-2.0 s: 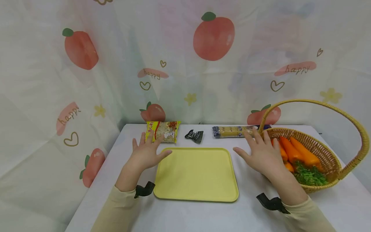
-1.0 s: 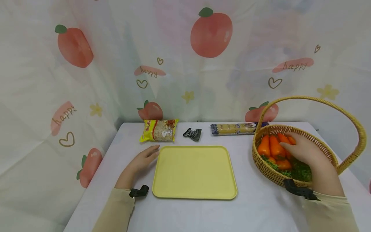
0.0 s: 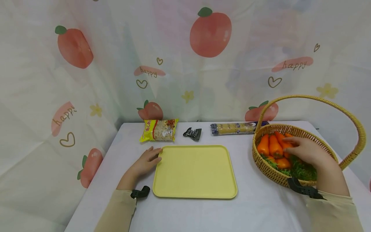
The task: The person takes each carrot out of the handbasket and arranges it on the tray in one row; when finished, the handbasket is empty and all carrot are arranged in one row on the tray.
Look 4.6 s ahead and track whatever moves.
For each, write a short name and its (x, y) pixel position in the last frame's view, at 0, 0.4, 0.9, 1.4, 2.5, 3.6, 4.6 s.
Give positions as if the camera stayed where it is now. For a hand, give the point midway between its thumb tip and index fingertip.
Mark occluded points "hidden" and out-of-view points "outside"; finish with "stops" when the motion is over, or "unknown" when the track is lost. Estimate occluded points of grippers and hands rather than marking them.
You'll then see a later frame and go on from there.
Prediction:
orange carrot with green leaves: (286, 145) (286, 144) (286, 142) (282, 135) (241, 133) (189, 152) (166, 164)
right hand: (288, 144) (289, 141) (288, 138) (286, 135) (247, 133) (194, 152) (170, 164)

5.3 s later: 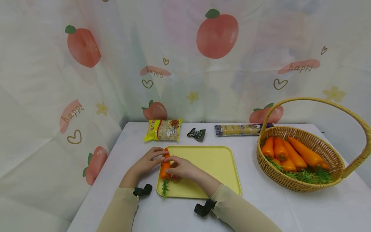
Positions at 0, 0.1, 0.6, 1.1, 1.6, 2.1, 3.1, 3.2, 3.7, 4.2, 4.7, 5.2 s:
right hand: (171, 166) (171, 166) (177, 164) (205, 148) (256, 133) (279, 134) (283, 144) (283, 144) (280, 148) (282, 148) (284, 146) (285, 142)

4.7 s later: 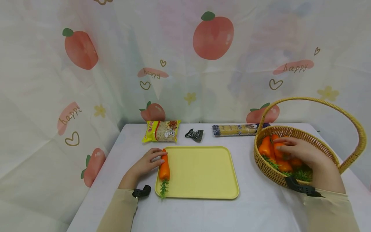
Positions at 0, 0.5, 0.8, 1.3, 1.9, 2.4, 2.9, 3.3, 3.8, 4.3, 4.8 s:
orange carrot with short green stem: (278, 148) (280, 143) (278, 141) (269, 139) (260, 140) (237, 140) (214, 147) (199, 154) (186, 160) (176, 164) (174, 165)
right hand: (280, 145) (281, 142) (280, 141) (274, 141) (263, 142) (241, 141) (218, 148) (204, 154) (189, 159) (180, 162) (178, 163)

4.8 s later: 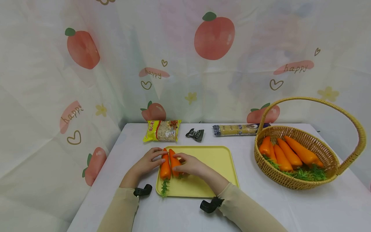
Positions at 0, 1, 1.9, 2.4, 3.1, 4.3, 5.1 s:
right hand: (179, 162) (179, 163) (183, 160) (206, 146) (266, 130) (273, 138) (269, 141)

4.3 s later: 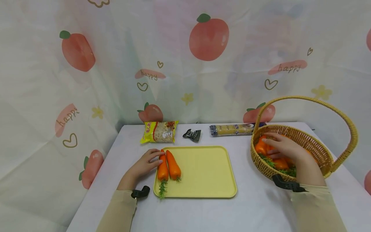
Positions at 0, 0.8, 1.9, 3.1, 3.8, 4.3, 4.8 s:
orange carrot with green leaves: (261, 146) (260, 144) (263, 139) (247, 138) (234, 137) (221, 136) (204, 142)
right hand: (269, 137) (265, 140) (266, 137) (251, 136) (237, 137) (224, 137) (208, 142)

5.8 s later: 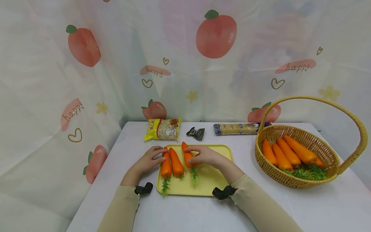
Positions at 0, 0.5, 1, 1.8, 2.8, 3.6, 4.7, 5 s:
right hand: (192, 156) (190, 158) (188, 161) (189, 160) (192, 158) (238, 136) (274, 139) (272, 140)

